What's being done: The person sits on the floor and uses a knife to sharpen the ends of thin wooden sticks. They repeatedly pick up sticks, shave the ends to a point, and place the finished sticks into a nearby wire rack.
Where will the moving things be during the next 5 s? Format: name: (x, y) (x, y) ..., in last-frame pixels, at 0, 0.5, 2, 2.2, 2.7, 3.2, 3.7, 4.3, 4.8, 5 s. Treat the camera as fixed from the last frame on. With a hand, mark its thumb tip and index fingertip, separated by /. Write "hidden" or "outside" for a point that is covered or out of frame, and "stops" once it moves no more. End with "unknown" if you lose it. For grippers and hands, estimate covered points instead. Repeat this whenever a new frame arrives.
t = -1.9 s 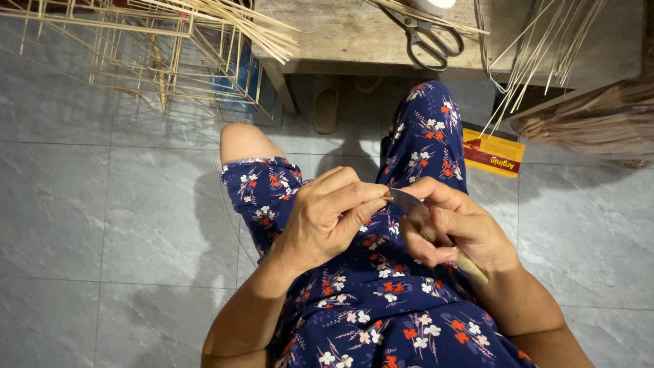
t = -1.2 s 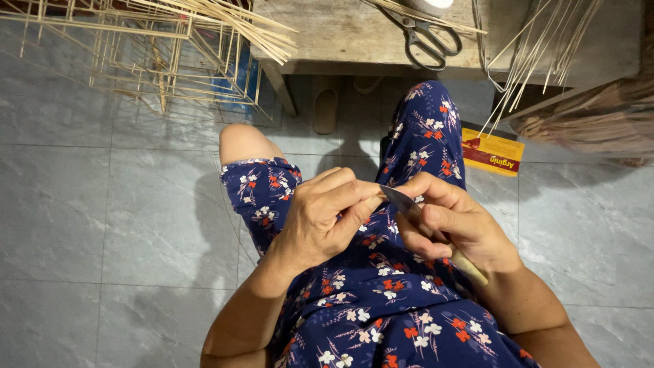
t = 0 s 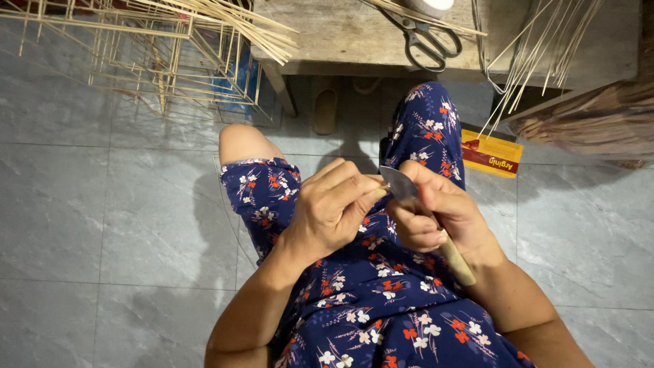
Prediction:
knife with wooden handle: (427, 222) (426, 225) (367, 206) (353, 202) (336, 213) (359, 222) (377, 194) (368, 194) (388, 176) (418, 160)
thin wooden stick: (382, 188) (384, 192) (355, 164) (351, 149) (374, 85) (324, 84) (390, 91) (383, 89) (392, 99) (413, 105)
left hand: (382, 187)/(379, 185) (383, 197)/(372, 184) (331, 171)/(333, 167) (316, 177)/(320, 173) (294, 201)/(294, 198) (316, 203)/(316, 199) (325, 218)/(327, 219) (329, 203)/(334, 192) (324, 227)/(330, 216) (313, 238)/(321, 226)
right hand: (433, 185)/(405, 192) (429, 185)/(399, 194) (361, 218)/(362, 151) (350, 213)/(355, 155) (328, 228)/(326, 170) (339, 221)/(324, 179) (361, 186)/(355, 160) (347, 192)/(342, 169) (371, 168)/(369, 145) (399, 140)/(398, 120)

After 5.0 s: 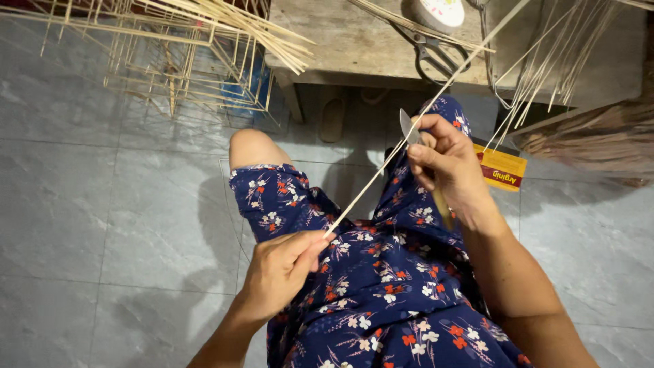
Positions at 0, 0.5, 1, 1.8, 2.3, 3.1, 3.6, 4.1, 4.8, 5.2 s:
knife with wooden handle: (427, 169) (449, 150) (495, 128) (404, 165) (431, 163) (458, 99) (472, 66) (482, 47) (500, 176) (497, 194)
thin wooden stick: (424, 114) (414, 133) (397, 158) (381, 98) (425, 99) (539, 51) hidden hidden hidden hidden
thin wooden stick: hidden hidden hidden hidden hidden hidden (368, 8) (368, 9) (424, 88) (366, 150)
left hand: (321, 242)/(329, 230) (298, 251)/(306, 241) (282, 257)/(292, 247) (341, 199)/(351, 191) (372, 183)/(380, 174) (348, 186)/(353, 181) (349, 190)/(354, 185) (350, 190)/(355, 185) (373, 179)/(376, 169) (423, 181)/(442, 165)
right hand: (409, 148)/(408, 128) (435, 126)/(434, 110) (486, 92)/(486, 83) (381, 149)/(370, 142) (416, 130)/(412, 132) (536, 50)/(538, 39) (454, 42)/(459, 38) (467, 44)/(467, 48) (476, 158)/(469, 159) (473, 192)/(465, 190)

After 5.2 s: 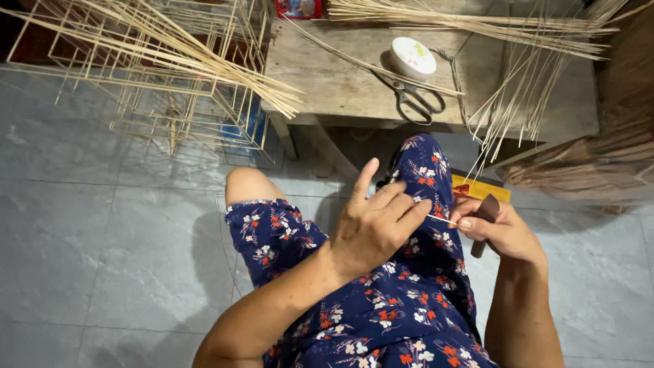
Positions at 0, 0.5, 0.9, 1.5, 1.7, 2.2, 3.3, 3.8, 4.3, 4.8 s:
knife with wooden handle: (484, 223) (450, 199) (417, 216) (453, 240) (439, 246) (431, 252) (426, 246) (415, 242) (378, 219) (386, 218)
thin wooden stick: (360, 184) (307, 223) (302, 213) (308, 220) (307, 215) (306, 213) (303, 208) (302, 204) (354, 208) (225, 247)
left hand: (413, 213)/(428, 197) (401, 211)/(405, 198) (364, 191)/(370, 176) (400, 203)/(403, 188) (396, 204)/(399, 191) (393, 208)/(393, 195) (390, 204)/(390, 188) (388, 204)/(381, 176) (361, 270)/(355, 258) (32, 310)/(65, 296)
right hand: (462, 221)/(454, 220) (424, 195)/(420, 195) (429, 210)/(393, 172) (469, 210)/(434, 175) (453, 215)/(420, 185) (434, 222)/(410, 196) (427, 210)/(408, 189) (409, 213)/(394, 190) (361, 203)/(352, 192) (362, 192)/(359, 187)

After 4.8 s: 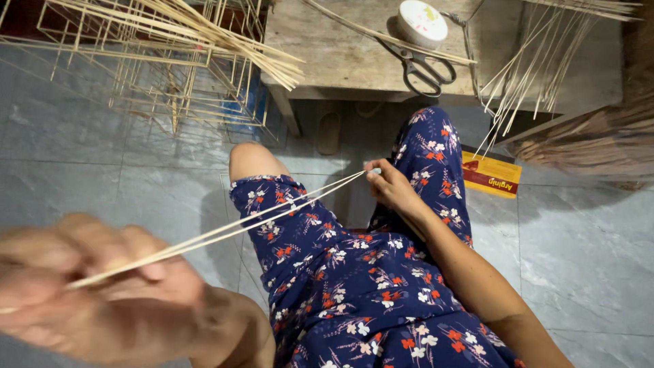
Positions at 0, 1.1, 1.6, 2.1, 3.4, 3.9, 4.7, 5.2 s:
knife with wooden handle: (393, 199) (494, 205) (514, 139) (511, 125) (459, 70) (488, 133) (537, 249) (505, 207)
thin wooden stick: (230, 230) (479, 157) (542, 62) (533, 53) hidden hidden hidden hidden
thin wooden stick: (380, 37) (380, 37) (380, 37) (380, 37) (365, 20) (434, 32) (408, 146) (461, 227)
left hand: (27, 298)/(61, 283) (447, 265)/(466, 261) (370, 199)/(375, 186) (365, 197)/(368, 183) (361, 197)/(362, 189) (361, 191)/(363, 184) (481, 234)/(503, 222) (538, 302)/(546, 293)
right hand: (369, 173)/(365, 168) (477, 185)/(462, 188) (517, 96)/(517, 90) (512, 94)/(514, 93) (447, 67)/(458, 66) (472, 117)/(467, 119) (510, 257)/(501, 239) (554, 193)/(476, 181)

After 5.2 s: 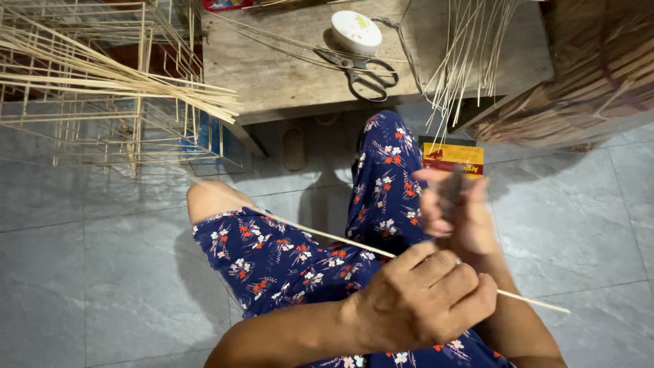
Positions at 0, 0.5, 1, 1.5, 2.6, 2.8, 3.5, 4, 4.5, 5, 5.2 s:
knife with wooden handle: (450, 202) (416, 226) (372, 245) (379, 249) (380, 249) (379, 250) (374, 249) (367, 246) (364, 238) (358, 231) (356, 228)
thin wooden stick: (373, 249) (295, 218) (269, 242) (259, 239) (251, 237) (249, 239) (242, 242) (252, 243) (270, 232) (377, 290) (372, 235)
left hand: (479, 296)/(484, 285) (329, 200)/(337, 185) (323, 214)/(323, 207) (324, 225)/(325, 213) (321, 225)/(322, 215) (322, 225)/(321, 216) (320, 224)/(319, 218) (328, 226)/(327, 219) (318, 218)/(319, 215) (319, 261)/(309, 249) (337, 287)/(330, 273)
right hand: (487, 183)/(422, 181) (425, 211)/(390, 175) (366, 229)/(331, 200) (382, 224)/(342, 204) (378, 221)/(347, 220) (376, 222)/(348, 219) (365, 222)/(347, 217) (359, 217)/(340, 211) (358, 212)/(332, 205) (424, 278)/(421, 240) (425, 281)/(432, 245)

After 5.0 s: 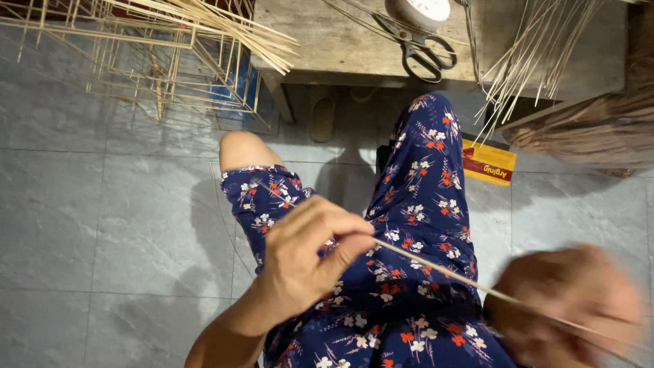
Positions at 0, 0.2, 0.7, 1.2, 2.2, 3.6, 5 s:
knife with wooden handle: (402, 213) (399, 210) (393, 202) (421, 172) (386, 185) (383, 178) (430, 188)
thin wooden stick: (450, 274) (447, 222) (440, 120) (437, 104) (399, 91) (321, 73) (288, 91)
left hand: (370, 235)/(362, 221) (383, 265)/(376, 250) (378, 208)/(360, 212) (357, 220)/(349, 224) (355, 197)/(357, 189) (345, 140)/(349, 132) (348, 147)/(343, 138)
right hand: (475, 274)/(476, 234) (473, 277)/(493, 241) (378, 213)/(401, 176) (400, 174)/(407, 135) (369, 193)/(365, 166) (365, 178)/(380, 174) (402, 197)/(398, 194)

